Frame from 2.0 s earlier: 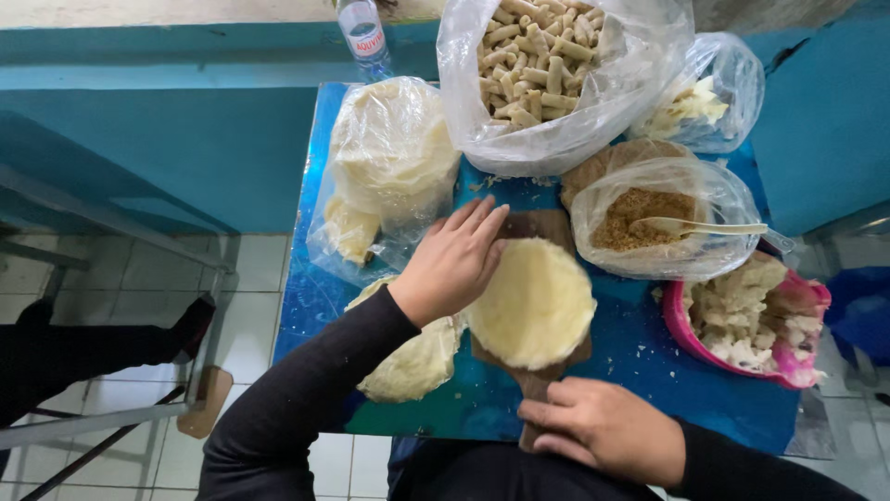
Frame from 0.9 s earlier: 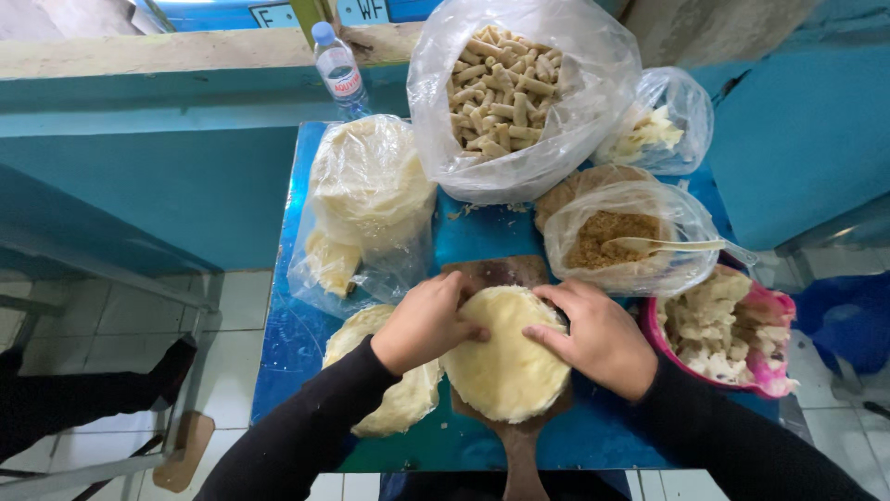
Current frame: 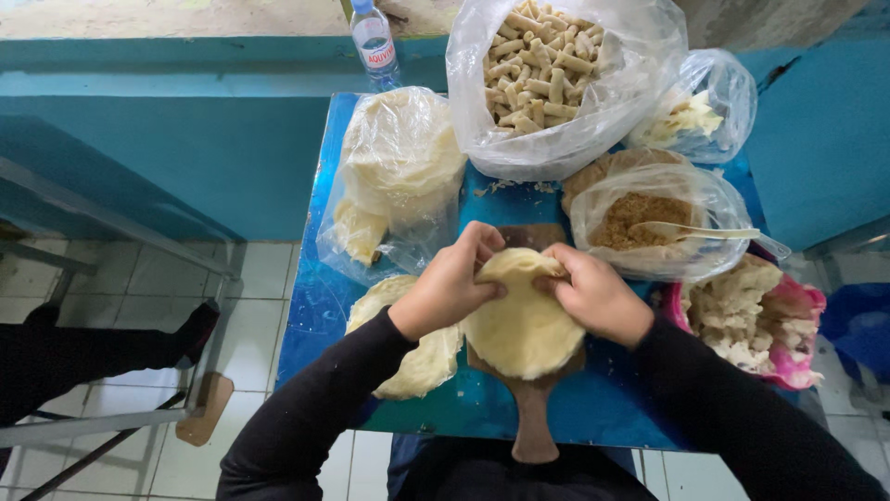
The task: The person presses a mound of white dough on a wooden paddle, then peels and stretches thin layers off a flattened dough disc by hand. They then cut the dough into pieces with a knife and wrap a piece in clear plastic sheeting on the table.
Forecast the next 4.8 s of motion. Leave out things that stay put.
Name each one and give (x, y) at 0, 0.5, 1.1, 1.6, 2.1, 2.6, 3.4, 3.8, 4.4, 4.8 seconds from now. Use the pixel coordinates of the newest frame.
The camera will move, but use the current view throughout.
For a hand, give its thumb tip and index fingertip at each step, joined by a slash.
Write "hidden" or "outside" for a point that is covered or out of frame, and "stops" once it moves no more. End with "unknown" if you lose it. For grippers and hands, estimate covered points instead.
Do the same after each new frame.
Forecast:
thin stack of round dough wrappers: (406, 340) (405, 338) (396, 364) (512, 240) (523, 252) (506, 256) (417, 210) (402, 326) stops
single thin dough wrapper: hidden hidden hidden (508, 275) (534, 276) (527, 302) (532, 230) (521, 302) (556, 338) (535, 324)
left hand: (504, 292)/(497, 245) (403, 319)/(405, 286) (375, 361)/(372, 340) (475, 250)/(484, 225) (493, 264)/(510, 241) (468, 238)/(503, 226) (367, 198)/(390, 176) (390, 276)/(415, 281) (509, 342)/(522, 295) (500, 325)/(504, 307)
right hand: (537, 283)/(540, 270) (539, 280)/(546, 233) (544, 274)/(545, 238) (546, 274)/(559, 264) (524, 292)/(536, 247) (517, 311)/(526, 274) (552, 280)/(533, 259) (517, 360)/(497, 318) (576, 266)/(539, 293) (559, 290)/(534, 292)

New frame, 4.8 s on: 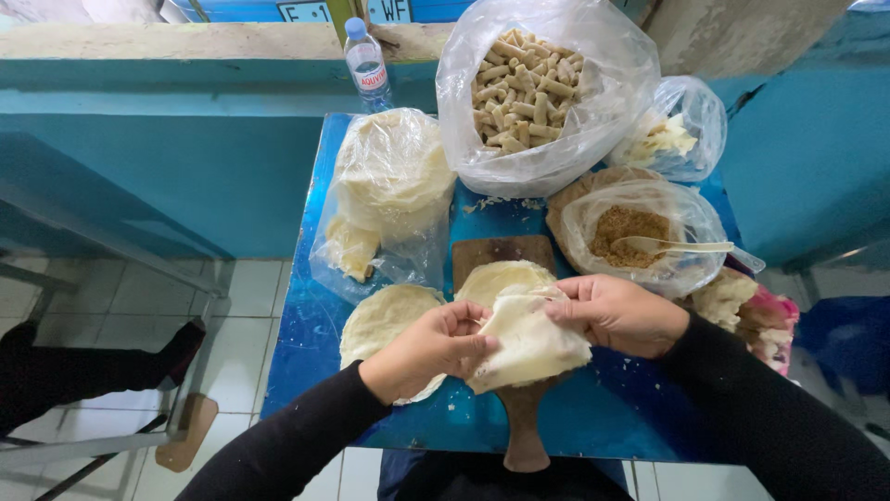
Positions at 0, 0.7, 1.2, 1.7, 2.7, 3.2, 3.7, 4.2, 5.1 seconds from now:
thin stack of round dough wrappers: (394, 340) (394, 340) (394, 340) (394, 340) (394, 340) (394, 340) (394, 340) (399, 344) (391, 363)
single thin dough wrapper: (526, 338) (508, 321) stops
large plastic bag of small rolls: (542, 95) (542, 95) (542, 95) (544, 63) (553, 73) stops
plastic bag of brown filling with spoon: (640, 235) (640, 235) (640, 235) (640, 235) (617, 219) (612, 212) stops
left hand: (492, 339)/(495, 322) (465, 352)/(476, 345) (463, 170)/(494, 187) (519, 120)/(547, 120) (545, 203)/(544, 196) (537, 189)/(533, 183) (452, 290)/(449, 270) (387, 325)/(362, 291) (381, 358)/(384, 344)
right hand: (548, 304)/(524, 306) (564, 356)/(538, 336) (564, 170)/(636, 110) (605, 55)/(636, 20) (639, 256)/(602, 172) (632, 261)/(624, 149) (707, 407)/(770, 275) (680, 382)/(762, 262) (554, 301)/(560, 299)

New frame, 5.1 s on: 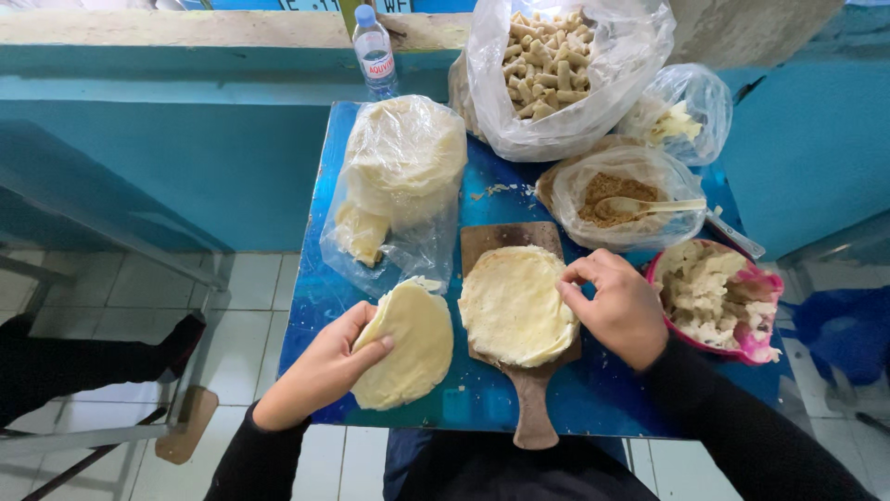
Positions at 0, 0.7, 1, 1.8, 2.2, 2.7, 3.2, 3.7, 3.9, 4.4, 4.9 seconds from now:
thin stack of round dough wrappers: (403, 345) (492, 243) (500, 244) (499, 270) (492, 263) (427, 216) (443, 225) (456, 222) (483, 239) (488, 249) (493, 251)
single thin dough wrapper: hidden hidden hidden (531, 269) (552, 240) (612, 218) (516, 306) stops
left hand: (394, 340)/(395, 328) (444, 224)/(481, 212) (463, 268)/(478, 223) (465, 280)/(495, 243) (436, 261)/(475, 227) (374, 224)/(401, 190) (389, 232)/(419, 202) (407, 236)/(439, 203) (441, 252)/(480, 225) (479, 305)/(454, 215) (487, 310)/(453, 221)
right hand: (563, 285)/(568, 283) (564, 262)/(569, 255) (490, 285)/(498, 266) (543, 244)/(527, 239) (594, 216)/(589, 223) (615, 198)/(607, 192) (526, 278)/(519, 260) (532, 256)/(537, 227) (506, 292)/(505, 272) (497, 312)/(494, 293) (513, 283)/(514, 279)

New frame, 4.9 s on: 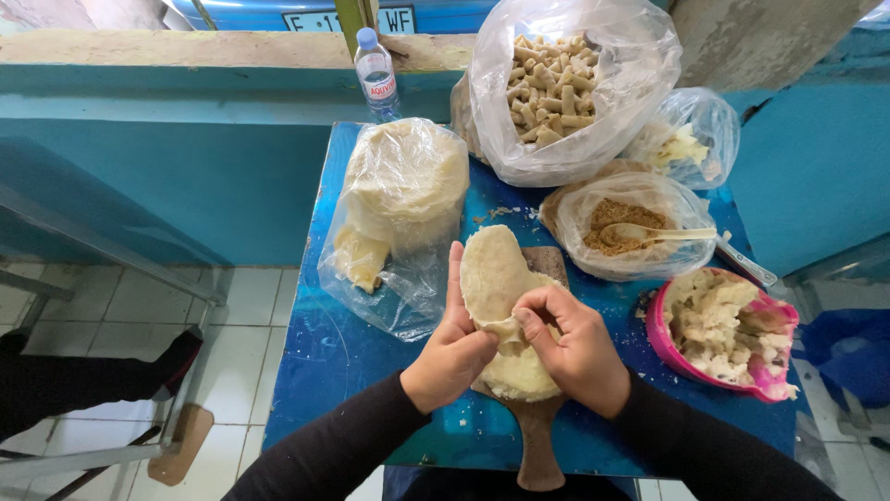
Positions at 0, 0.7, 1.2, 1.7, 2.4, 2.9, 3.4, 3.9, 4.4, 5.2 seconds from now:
thin stack of round dough wrappers: (498, 281) (502, 277) (510, 287) (503, 291) (509, 289) (508, 294) (506, 294) (500, 298) (466, 261) (404, 235)
single thin dough wrapper: hidden hidden hidden hidden hidden hidden hidden (544, 291) (592, 268) (628, 317)
left hand: (492, 343)/(456, 248) (495, 327)/(473, 244) (503, 318)/(505, 270) (504, 318)/(507, 282) (507, 306)/(502, 284) (490, 285)/(506, 269) (489, 289)/(504, 282) (464, 274)/(487, 264) (409, 241)/(440, 218) (361, 227)/(377, 203)
right hand: (519, 316)/(520, 311) (527, 305)/(527, 297) (509, 345)/(518, 317) (514, 333)/(529, 300) (539, 303)/(537, 298) (538, 298)/(531, 268) (542, 288)/(540, 283) (572, 278)/(562, 280) (656, 256)/(644, 262) (656, 254)/(637, 248)

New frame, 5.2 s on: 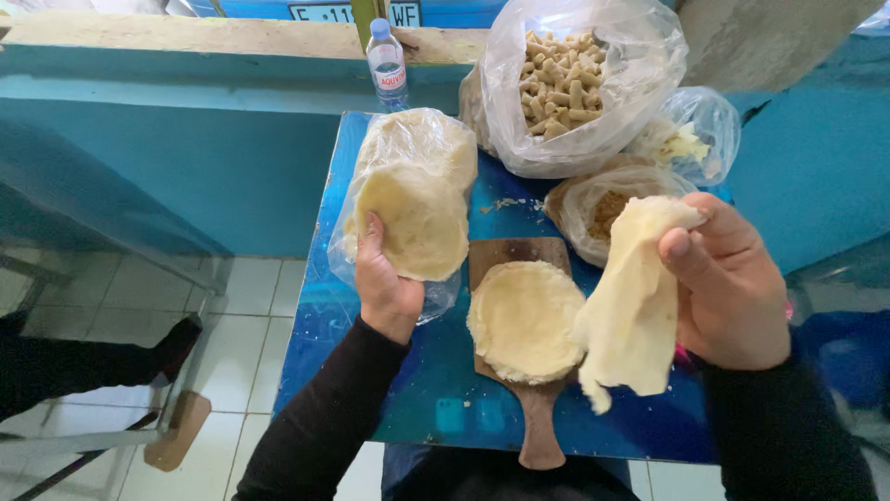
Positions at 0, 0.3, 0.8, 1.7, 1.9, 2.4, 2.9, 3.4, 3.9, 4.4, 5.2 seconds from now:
thin stack of round dough wrappers: (413, 223) (421, 227) (433, 233) (443, 238) (447, 239) (500, 270) (519, 267) (522, 263) (511, 274) (515, 294) (457, 394)
single thin dough wrapper: (633, 299) (554, 328) (532, 321) (536, 317) (540, 316) (553, 320) stops
single thin dough wrapper: hidden hidden hidden hidden hidden hidden hidden (519, 298) (543, 283) (543, 295) (564, 326)
left hand: (372, 214)/(387, 191) (381, 215)/(396, 194) (391, 218)/(412, 198) (399, 222)/(422, 203) (406, 226)/(423, 205) (444, 254)/(502, 248) (520, 324)/(524, 268) (517, 310)/(523, 277) (523, 309)/(533, 286) (521, 316)/(523, 286) (393, 381)/(431, 351)
right hand: (661, 240)/(643, 234) (570, 307)/(559, 316) (549, 295)/(541, 291) (509, 356)/(512, 345) (511, 378)/(507, 357) (524, 334)/(525, 319) (536, 315)/(532, 315) (539, 306)/(541, 284) (576, 264)/(577, 264) (522, 340)/(533, 299) (629, 272)/(614, 284)

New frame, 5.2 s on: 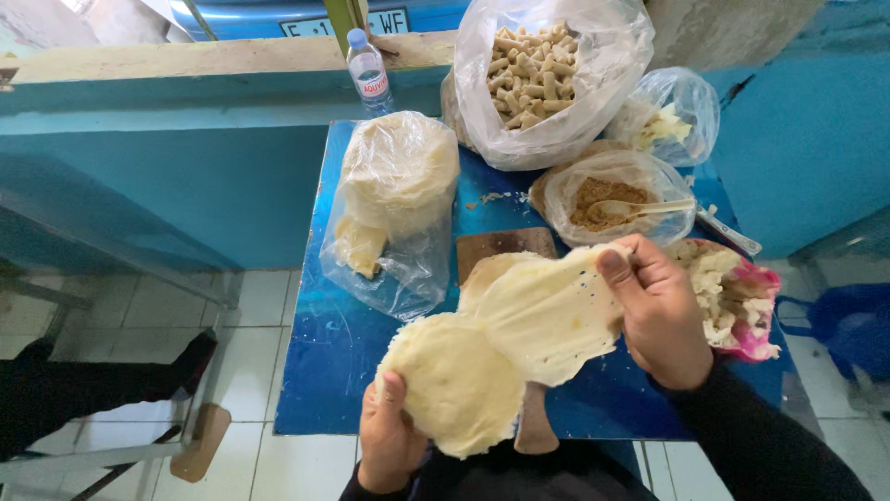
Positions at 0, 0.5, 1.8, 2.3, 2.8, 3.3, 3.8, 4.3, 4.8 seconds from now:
thin stack of round dough wrappers: (452, 384) (363, 377) (507, 340) (515, 344) (522, 342) (540, 376) (536, 379) (539, 386) (549, 406)
single thin dough wrapper: (551, 312) (531, 316) (521, 301) stops
left hand: (389, 374)/(425, 345) (304, 383)/(335, 348) (464, 355)/(494, 311) (529, 403)/(511, 321) (525, 410)/(519, 323) (520, 407)/(462, 308) (526, 429)/(473, 325) (528, 416)/(471, 315) (522, 422)/(481, 327)
right hand: (608, 253)/(595, 267) (540, 268)/(533, 279) (537, 412)/(523, 383) (554, 382)/(549, 370) (548, 355)/(546, 341) (563, 322)/(562, 311) (540, 384)/(542, 357) (549, 360)/(547, 350) (540, 382)/(542, 349)

